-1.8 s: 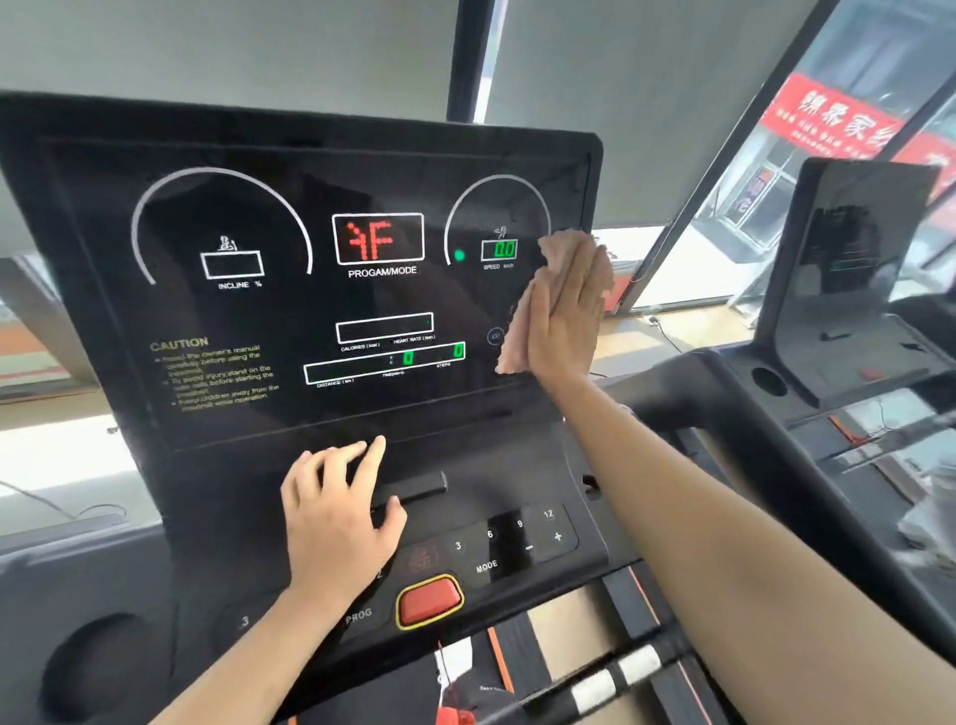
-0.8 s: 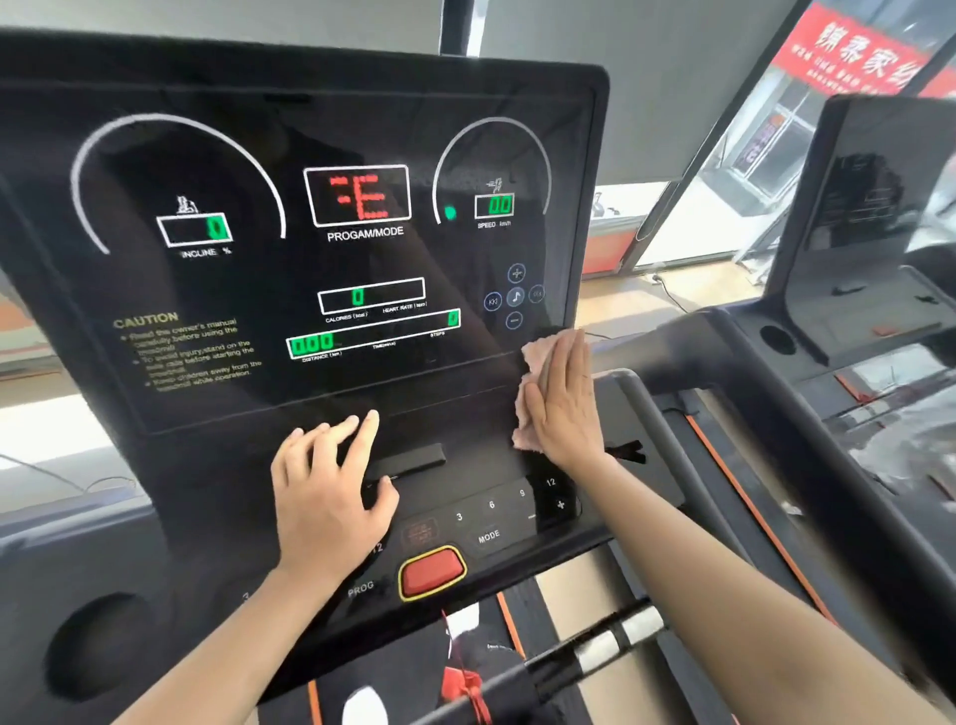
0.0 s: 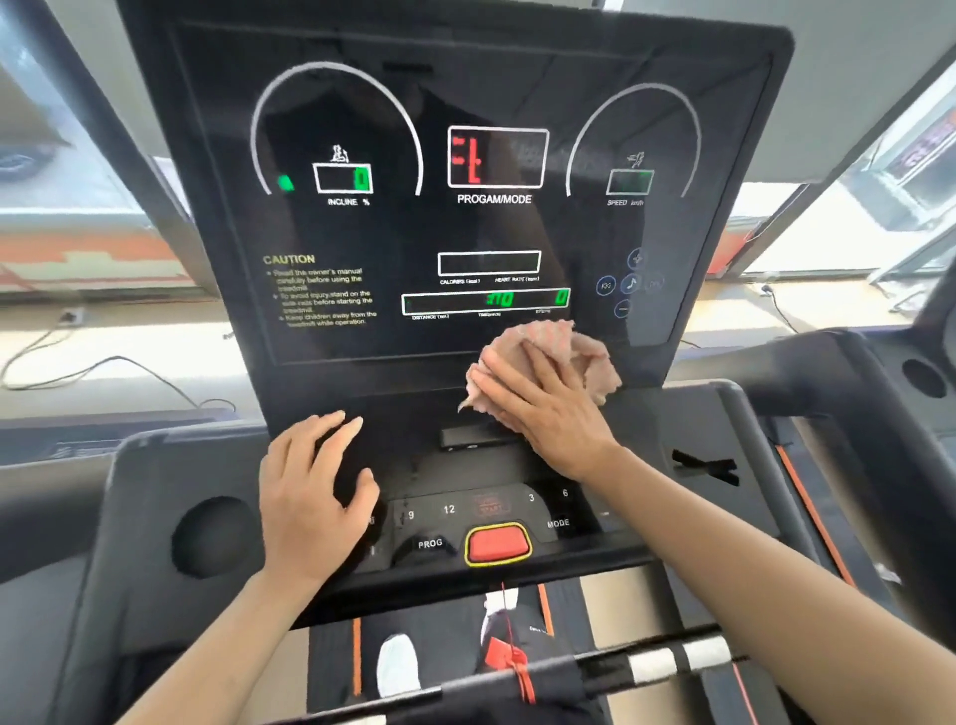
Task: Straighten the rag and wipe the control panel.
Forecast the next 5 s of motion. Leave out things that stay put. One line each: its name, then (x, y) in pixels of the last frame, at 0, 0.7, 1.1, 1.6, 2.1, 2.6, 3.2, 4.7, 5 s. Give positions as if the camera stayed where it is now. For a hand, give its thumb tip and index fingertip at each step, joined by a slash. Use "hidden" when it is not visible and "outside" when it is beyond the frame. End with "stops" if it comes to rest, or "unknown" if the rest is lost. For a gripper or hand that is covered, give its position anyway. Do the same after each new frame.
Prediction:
pink cleaning rag: (544, 366) (354, 408) (350, 435) (483, 426) (597, 443) (644, 473) (495, 495) (606, 506) (686, 531)
left hand: (359, 466)/(351, 424) (288, 547)/(269, 518) (289, 572)/(272, 529) (309, 582)/(268, 529) (323, 582)/(262, 527) (323, 582)/(260, 522) (324, 584)/(262, 525) (613, 532)/(626, 487) (676, 554)/(688, 528)
right hand: (516, 406)/(481, 363) (355, 449)/(280, 444) (329, 491)/(292, 473) (486, 475)/(459, 454) (586, 474)/(566, 440) (635, 505)/(640, 456) (460, 545)/(470, 485) (665, 606)/(712, 534) (675, 624)/(721, 551)

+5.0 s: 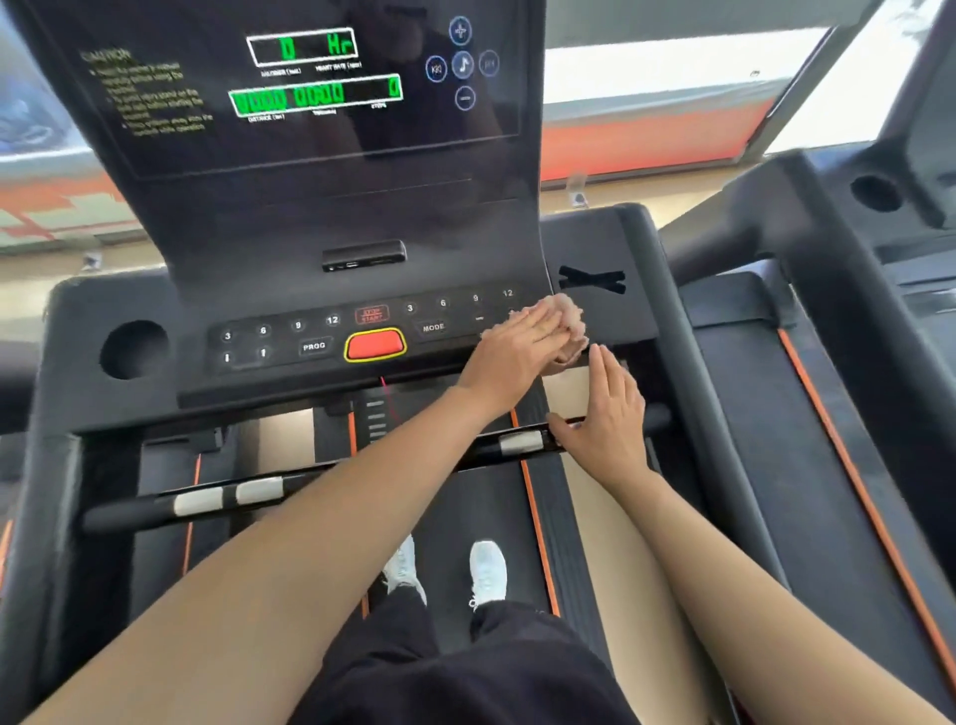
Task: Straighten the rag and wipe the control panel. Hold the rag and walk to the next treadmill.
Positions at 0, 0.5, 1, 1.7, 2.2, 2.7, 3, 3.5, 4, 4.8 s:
pink cleaning rag: (556, 329) (500, 384) (493, 312) (342, 436) (298, 462) outside outside outside outside outside
left hand: (544, 349)/(560, 328) (498, 374)/(494, 370) (362, 468)/(357, 452) (339, 455)/(330, 444) (268, 464)/(279, 467) outside outside outside unknown
right hand: (551, 416)/(597, 351) (506, 387)/(499, 359) (493, 316)/(493, 307) (363, 428)/(339, 429) (303, 431)/(320, 438) (96, 713)/outside outside outside outside outside

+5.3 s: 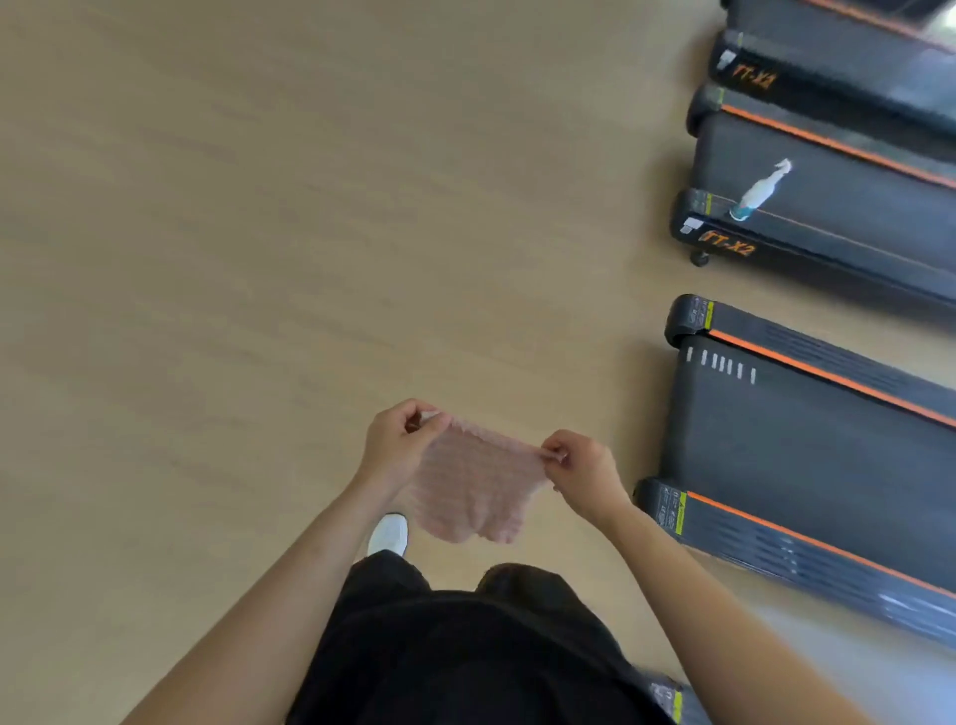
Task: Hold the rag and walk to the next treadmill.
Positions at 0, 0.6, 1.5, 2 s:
pink cleaning rag: (475, 481) (622, 225) (759, 72) (802, 101)
left hand: (448, 418)/(442, 427) (610, 182)/(594, 198) (757, 49)/(751, 53) (797, 87)/(794, 91)
right hand: (557, 466)/(541, 463) (666, 242)/(658, 249) (795, 93)/(796, 83) (818, 117)/(816, 118)

